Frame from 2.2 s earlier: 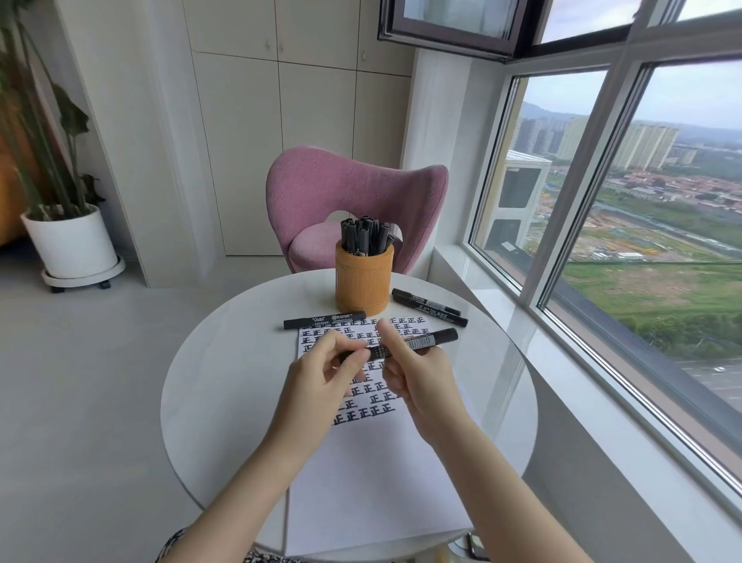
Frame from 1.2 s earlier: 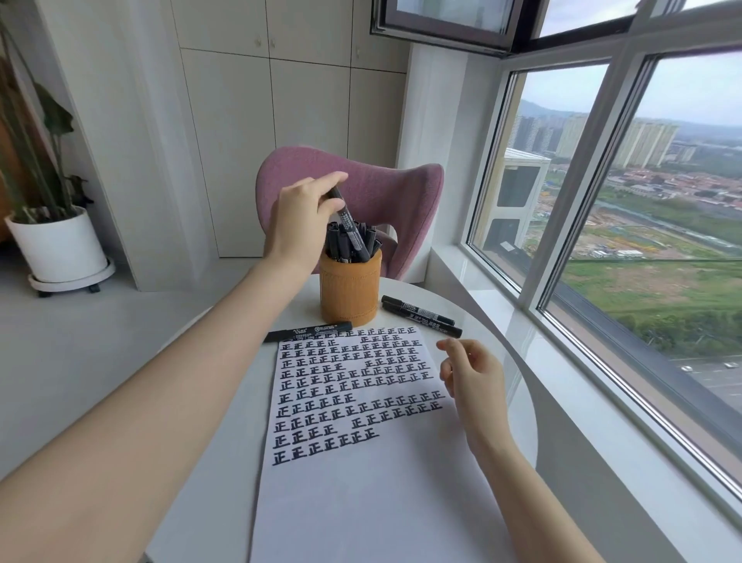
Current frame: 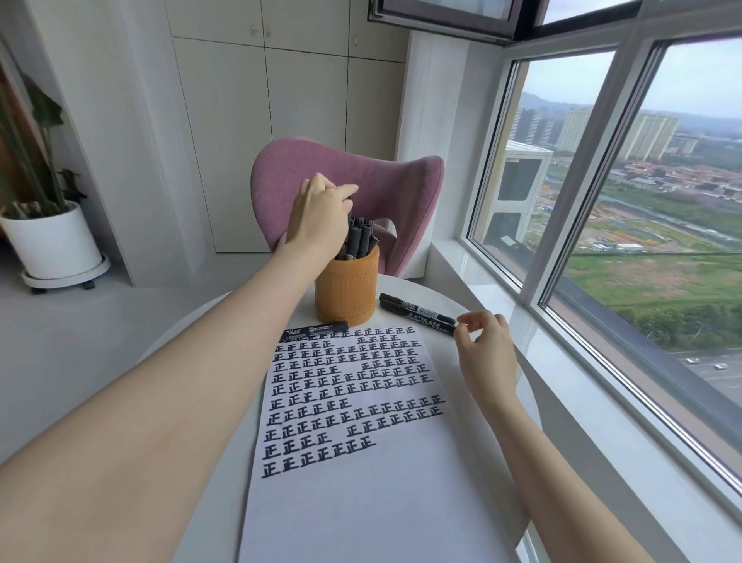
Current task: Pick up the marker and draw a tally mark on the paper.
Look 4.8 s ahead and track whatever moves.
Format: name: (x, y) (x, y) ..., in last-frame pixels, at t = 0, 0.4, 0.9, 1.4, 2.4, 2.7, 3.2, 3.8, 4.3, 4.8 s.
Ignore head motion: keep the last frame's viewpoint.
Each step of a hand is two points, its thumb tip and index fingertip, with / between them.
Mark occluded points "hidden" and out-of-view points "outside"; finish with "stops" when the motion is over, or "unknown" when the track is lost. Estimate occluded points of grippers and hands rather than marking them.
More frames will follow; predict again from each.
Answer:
black marker: (420, 318) (420, 318) (421, 320) (427, 319) (373, 390) (417, 391) (428, 409) stops
left hand: (342, 196)/(350, 176) (341, 220)/(345, 206) (332, 221)/(348, 216) (330, 327)/(346, 304) (357, 404)/(354, 398) (315, 397)/(332, 394) (310, 411)/(310, 403) (307, 412)/(313, 407) stops
right hand: (467, 322)/(461, 319) (461, 330)/(461, 318) (447, 334)/(451, 326) (464, 331)/(464, 332) (364, 368)/(376, 388) (420, 371)/(390, 369) (390, 389)/(401, 414) (399, 397)/(416, 420) (393, 396)/(414, 426) (400, 398)/(419, 423)

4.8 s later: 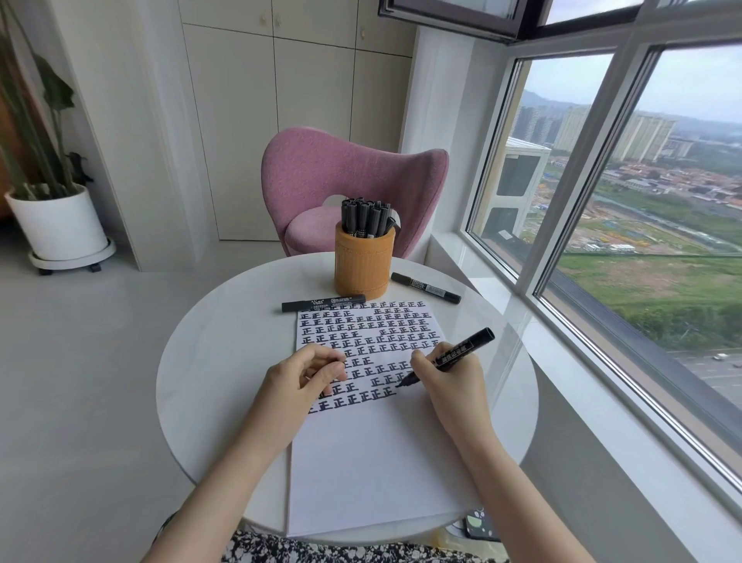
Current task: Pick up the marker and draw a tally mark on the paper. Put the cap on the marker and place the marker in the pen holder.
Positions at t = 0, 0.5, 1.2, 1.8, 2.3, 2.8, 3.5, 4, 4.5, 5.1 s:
black marker: (446, 358) (447, 359) (447, 359) (444, 360) (443, 361) (450, 358) (449, 346) (424, 342) (407, 341) (336, 191)
left hand: (339, 365)/(344, 360) (338, 366)/(343, 361) (339, 366)/(344, 361) (337, 367)/(344, 361) (337, 366)/(344, 362) (338, 366)/(345, 360) (354, 364)/(348, 345) (388, 367)/(375, 354) (375, 354)/(372, 346) (310, 173)/(306, 160)
right hand: (417, 355)/(435, 373) (417, 361)/(434, 376) (417, 357)/(436, 378) (415, 360)/(433, 377) (413, 362)/(431, 376) (422, 364)/(441, 378) (419, 323)/(434, 355) (400, 325)/(425, 357) (388, 315)/(415, 351) (457, 312)/(448, 320)

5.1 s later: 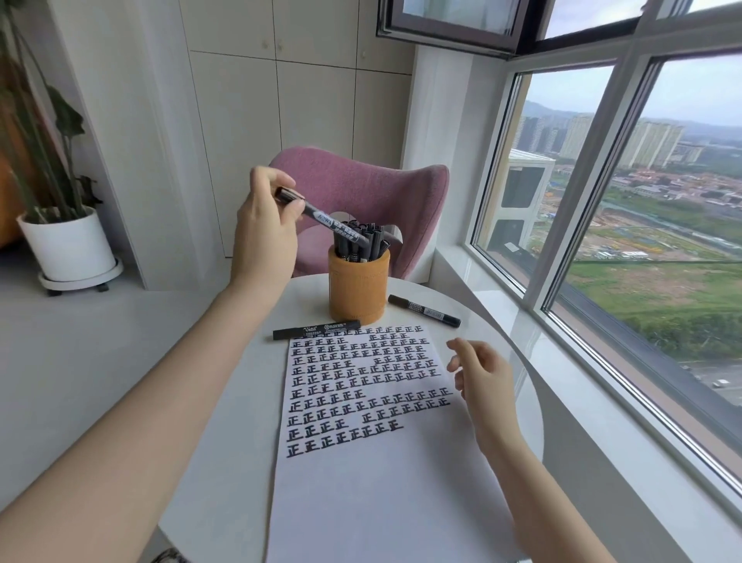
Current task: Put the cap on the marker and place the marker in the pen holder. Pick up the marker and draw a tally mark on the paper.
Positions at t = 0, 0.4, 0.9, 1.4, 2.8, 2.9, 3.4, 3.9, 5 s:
black marker: (323, 218) (334, 229) (355, 232) (355, 238) hidden hidden hidden hidden hidden
left hand: (295, 201)/(291, 188) (320, 210)/(314, 194) (356, 211)/(363, 193) (356, 217)/(362, 200) (393, 243)/(387, 230) (386, 239)/(383, 230) (386, 219)/(378, 214) (376, 236)/(376, 219) (388, 316)/(390, 284)
right hand: (453, 341)/(444, 349) (455, 337)/(444, 338) (452, 333)/(441, 333) (456, 310)/(456, 297) (452, 320)/(446, 316) (452, 320)/(446, 316) (451, 321)/(444, 318) (452, 320)/(444, 317) (463, 314)/(451, 318)

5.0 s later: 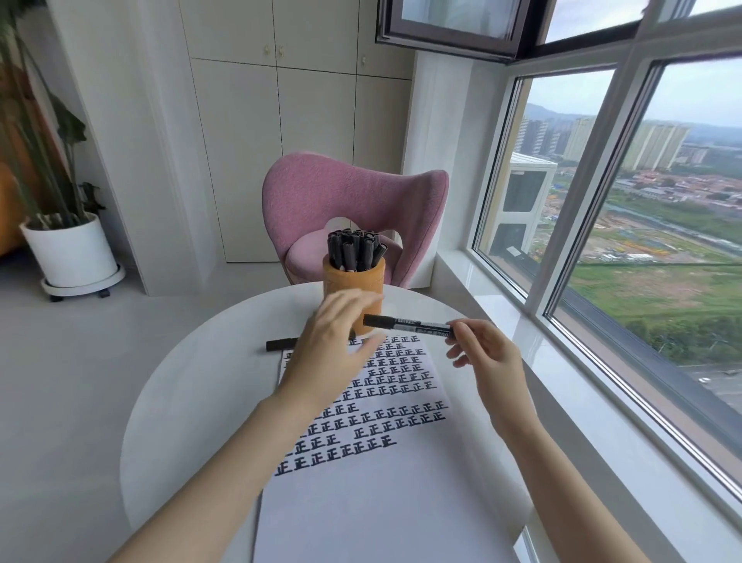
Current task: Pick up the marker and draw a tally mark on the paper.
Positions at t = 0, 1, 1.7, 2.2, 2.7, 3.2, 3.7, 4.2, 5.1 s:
black marker: (410, 326) (401, 395) (437, 399) (450, 404) (445, 406) stops
left hand: (381, 328)/(383, 295) (389, 406)/(371, 428) (338, 414)/(352, 412) (315, 409)/(313, 405) (317, 411)/(317, 410) stops
right hand: (458, 326)/(446, 330) (391, 376)/(406, 402) (412, 382)/(419, 389) (412, 393)/(432, 429) (411, 400)/(431, 430) (417, 404)/(437, 428) (415, 406)/(436, 430) (418, 409)/(437, 432) (413, 407)/(435, 433)

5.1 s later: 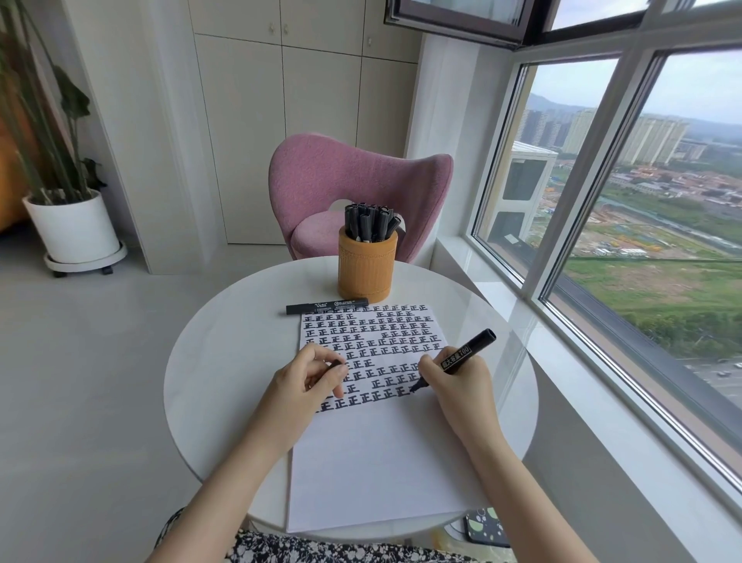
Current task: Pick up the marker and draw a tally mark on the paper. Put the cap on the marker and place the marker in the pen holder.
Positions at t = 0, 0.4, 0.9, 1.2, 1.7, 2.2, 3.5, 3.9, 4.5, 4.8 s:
black marker: (453, 361) (455, 361) (457, 359) (458, 359) (473, 348) (439, 337) (407, 348) (402, 345) (373, 295) (369, 274)
left hand: (343, 364)/(341, 365) (343, 365)/(341, 366) (343, 365)/(341, 365) (343, 366)/(341, 365) (351, 360)/(336, 348) (376, 376)/(361, 360) (381, 377)/(368, 372) (381, 364)/(372, 365) (354, 299)/(349, 299) (372, 266)/(362, 268)
right hand: (425, 361)/(445, 383) (425, 363)/(445, 381) (429, 365)/(450, 376) (430, 364)/(450, 374) (437, 335)/(447, 361) (396, 325)/(417, 345) (392, 340)/(419, 361) (385, 341)/(396, 360) (386, 305)/(399, 304) (375, 283)/(378, 276)

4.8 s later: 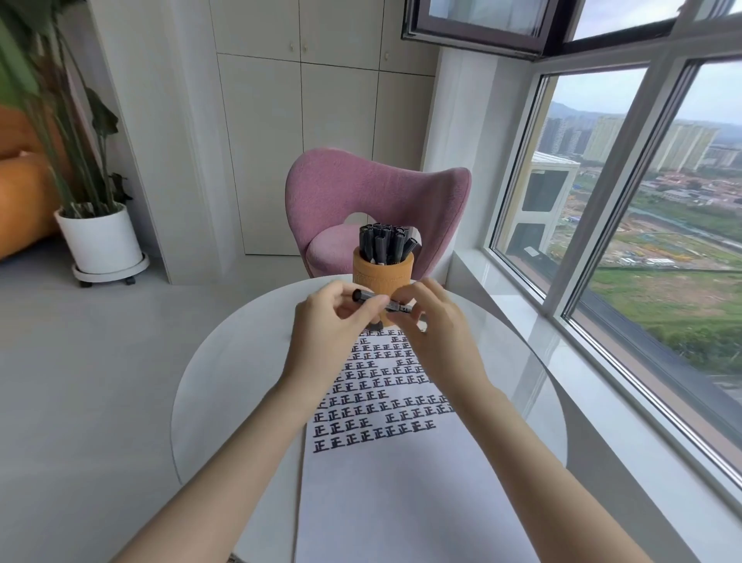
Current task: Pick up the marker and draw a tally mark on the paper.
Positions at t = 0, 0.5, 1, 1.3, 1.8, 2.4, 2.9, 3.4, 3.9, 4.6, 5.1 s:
black marker: (384, 303) (417, 219) (398, 227) (395, 229) (397, 230) (399, 242) hidden hidden hidden hidden hidden
black marker: (350, 328) (350, 328) (350, 328) (350, 328) (350, 328) (350, 328) (350, 328) (351, 309) (405, 342) (416, 365) (467, 373)
left hand: (386, 296)/(376, 297) (368, 272)/(372, 246) (361, 280)/(371, 259) (369, 263)/(360, 244) (373, 242)/(364, 231) (387, 242)/(367, 225) (352, 310)/(351, 300) (338, 314)/(343, 307) (396, 352)/(392, 357) (412, 375)/(406, 394) (393, 385)/(402, 386)
right hand: (389, 312)/(393, 305) (415, 225)/(436, 189) (400, 228)/(401, 198) (398, 229)/(400, 212) (401, 230)/(404, 206) (402, 251)/(398, 237) (421, 280)/(415, 258) (405, 322)/(401, 326) (409, 318)/(408, 342) (425, 339)/(425, 365) (448, 355)/(438, 364)

